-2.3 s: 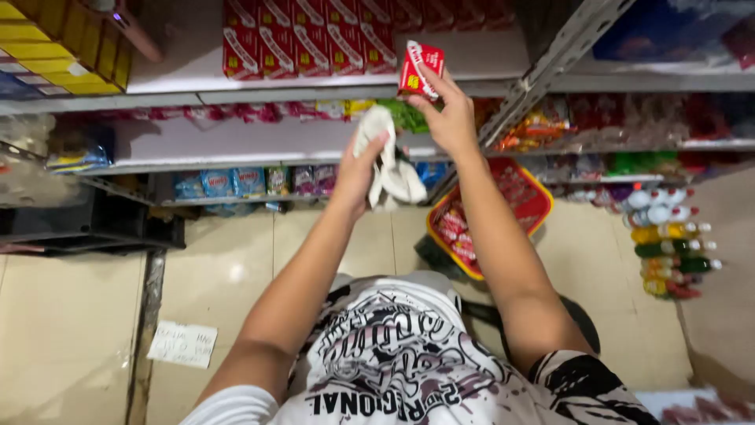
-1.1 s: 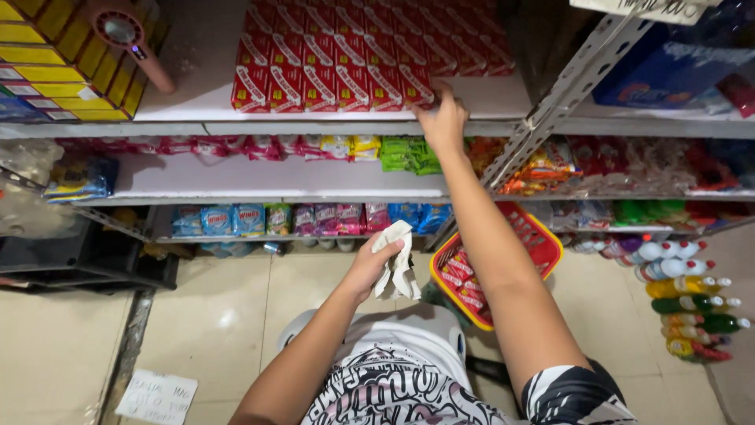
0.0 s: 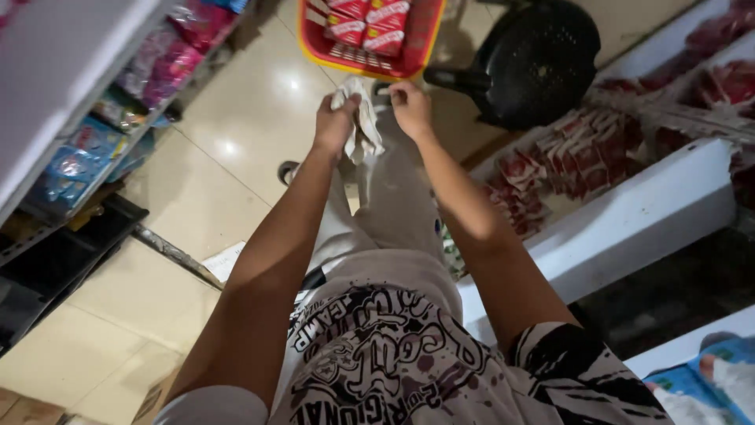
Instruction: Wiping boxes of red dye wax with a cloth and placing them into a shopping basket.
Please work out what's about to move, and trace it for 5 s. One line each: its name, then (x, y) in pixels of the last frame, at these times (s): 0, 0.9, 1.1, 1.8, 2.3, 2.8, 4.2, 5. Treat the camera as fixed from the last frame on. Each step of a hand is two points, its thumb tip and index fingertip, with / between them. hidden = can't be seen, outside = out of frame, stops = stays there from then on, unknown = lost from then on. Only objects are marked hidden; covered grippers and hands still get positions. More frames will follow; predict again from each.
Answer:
white cloth: (359, 118) (380, 58) (376, 57) (352, 110) (76, 339) outside (72, 420) outside
red dye wax box: hidden (381, 1) outside (377, 106) (178, 283) (143, 340) (44, 343) (105, 332)
left hand: (360, 97)/(344, 93) (375, 40)/(371, 44) (372, 42)/(367, 45) (391, 137)/(346, 92) (124, 325)/(38, 340) outside (119, 390)/outside (90, 410)/outside
right hand: (393, 95)/(390, 90) (391, 18)/outside (399, 16)/outside (388, 81)/(363, 76) (163, 256)/(124, 250) (105, 317)/(54, 325) (45, 328)/(17, 344) (90, 321)/(27, 315)

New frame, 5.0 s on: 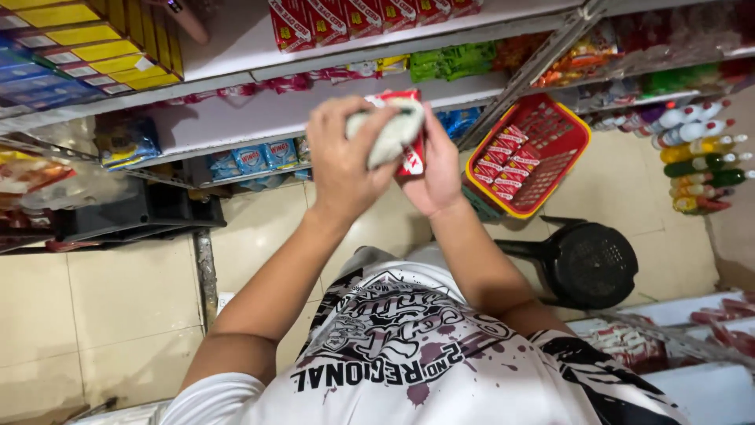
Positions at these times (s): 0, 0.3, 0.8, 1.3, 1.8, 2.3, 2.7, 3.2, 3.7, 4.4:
white cloth: (390, 132) (394, 134) (391, 114) (399, 116) (376, 116) (380, 117) (412, 157) (411, 149) (419, 141) (404, 122)
red dye wax box: (403, 132) (407, 135) (411, 137) (418, 125) (402, 135) (402, 135) (408, 106) (419, 109) (423, 97) (412, 115)
left hand: (401, 144)/(395, 110) (405, 144)/(397, 105) (401, 127)/(394, 86) (407, 127)/(403, 91) (380, 132)/(371, 87) (385, 132)/(378, 87) (422, 164)/(417, 132) (420, 166)/(414, 130) (424, 162)/(424, 122) (413, 130)/(406, 93)
right hand: (432, 108)/(397, 95) (433, 111)/(424, 76) (438, 97)/(421, 78) (436, 89)/(416, 68) (417, 97)/(399, 78) (417, 102)/(402, 65) (449, 88)/(404, 64) (441, 97)/(418, 64) (438, 89)/(432, 60) (423, 96)/(412, 64)

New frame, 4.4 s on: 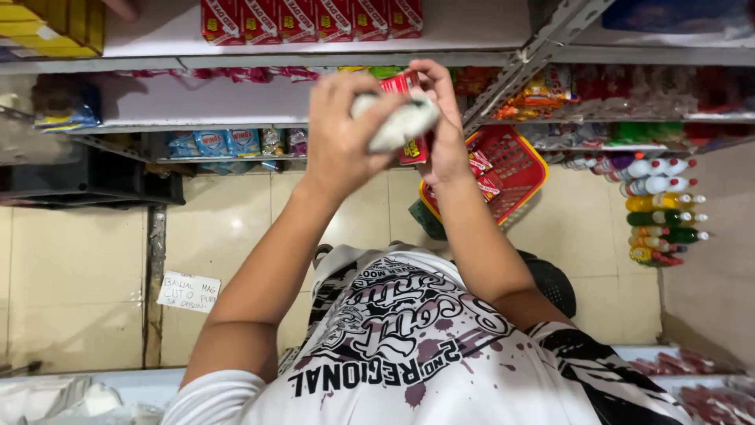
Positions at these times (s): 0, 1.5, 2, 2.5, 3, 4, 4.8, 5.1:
white cloth: (400, 122) (378, 124) (390, 131) (398, 154) (392, 148) (389, 155) (394, 121) (382, 111)
red dye wax box: (408, 116) (394, 132) (391, 120) (395, 117) (389, 117) (387, 121) (402, 138) (389, 142)
left hand: (408, 131)/(407, 93) (386, 125)/(380, 100) (385, 141)/(392, 105) (406, 167)/(404, 134) (399, 151)/(393, 127) (390, 159)/(395, 134) (402, 130)/(399, 96) (390, 119)/(382, 91)
right hand: (422, 98)/(416, 66) (418, 103)/(396, 88) (411, 104)/(391, 79) (428, 100)/(400, 95) (415, 95)/(390, 91) (415, 107)/(391, 93) (421, 111)/(400, 98) (409, 116)/(390, 104)

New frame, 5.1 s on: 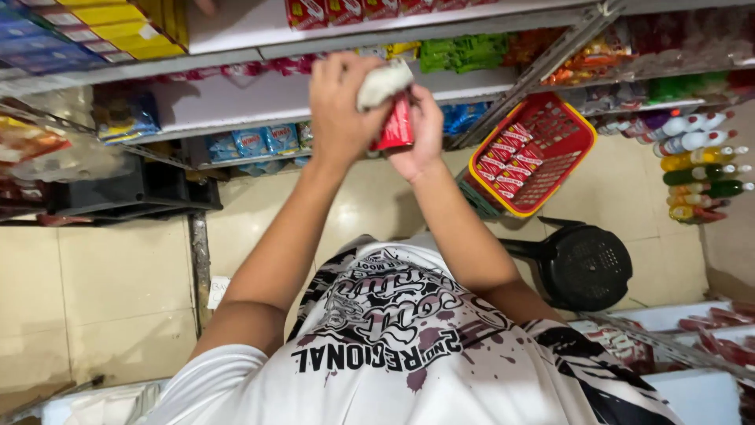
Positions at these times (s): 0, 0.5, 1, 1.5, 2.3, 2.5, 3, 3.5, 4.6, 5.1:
white cloth: (383, 84) (380, 95) (369, 89) (364, 103) (353, 119) (374, 140) (324, 151) (280, 181) (329, 113) (352, 135)
red dye wax box: (395, 118) (392, 121) (385, 111) (379, 111) (353, 95) (362, 95) (311, 116) (255, 156) (360, 138) (385, 152)
left hand: (392, 91)/(381, 62) (390, 102)/(378, 68) (374, 99)/(363, 64) (372, 109)/(355, 78) (362, 127)/(348, 91) (381, 147)/(377, 116) (340, 155)/(325, 129) (291, 180)/(267, 163) (346, 120)/(324, 90) (365, 143)/(352, 113)
right hand: (413, 88)/(392, 78) (407, 86)/(383, 81) (396, 74)/(371, 71) (388, 78)/(352, 74) (371, 71)/(345, 59) (374, 66)/(354, 63) (315, 95)/(295, 96) (245, 136)/(233, 149) (354, 100)/(335, 90) (383, 132)/(371, 97)

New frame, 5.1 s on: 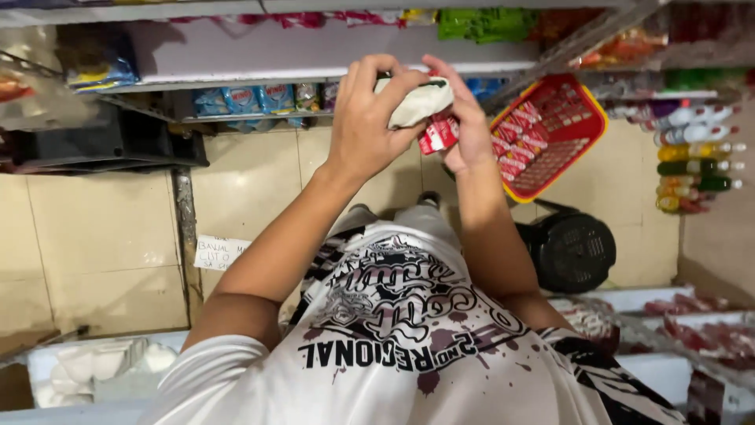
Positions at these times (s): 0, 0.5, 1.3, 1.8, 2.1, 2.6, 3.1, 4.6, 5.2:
white cloth: (419, 103) (451, 110) (523, 87) (526, 88) (531, 101) (498, 78) (503, 63) (545, 99) (509, 94)
red dye wax box: (436, 123) (463, 110) (510, 53) (519, 49) (528, 51) (523, 94) (504, 101) (578, 53) (547, 65)
left hand: (429, 113)/(425, 77) (456, 119)/(459, 85) (522, 89)/(533, 57) (526, 94)/(530, 56) (530, 115)/(536, 76) (509, 86)/(515, 44) (508, 66)/(523, 27) (561, 93)/(555, 70) (523, 88)/(519, 64)
right hand: (439, 100)/(428, 59) (472, 104)/(469, 48) (545, 39)/(504, 10) (602, 42)/(510, 12) (616, 36)/outside (586, 80)/(519, 41) (564, 82)/(500, 63) (650, 8)/(573, 19) (617, 20)/(544, 27)

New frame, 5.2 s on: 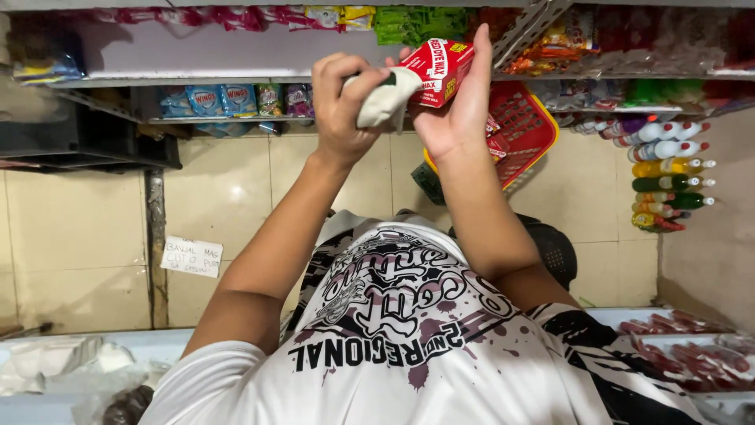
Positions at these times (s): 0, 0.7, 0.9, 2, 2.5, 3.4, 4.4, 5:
white cloth: (387, 98) (372, 55) (380, 52) (409, 9) outside outside (515, 91) (516, 107)
red dye wax box: (435, 72) (408, 98) (418, 97) outside outside outside hidden hidden
left hand: (405, 93)/(386, 69) (387, 65)/(390, 40) (392, 67)/(394, 40) outside outside outside (532, 79)/(514, 82) (519, 97)/(521, 90)
right hand: (487, 31)/(432, 37) (462, 65)/(411, 28) (473, 70)/(427, 53) (459, 11)/outside outside outside (504, 138)/(505, 129) (527, 114)/(535, 107)

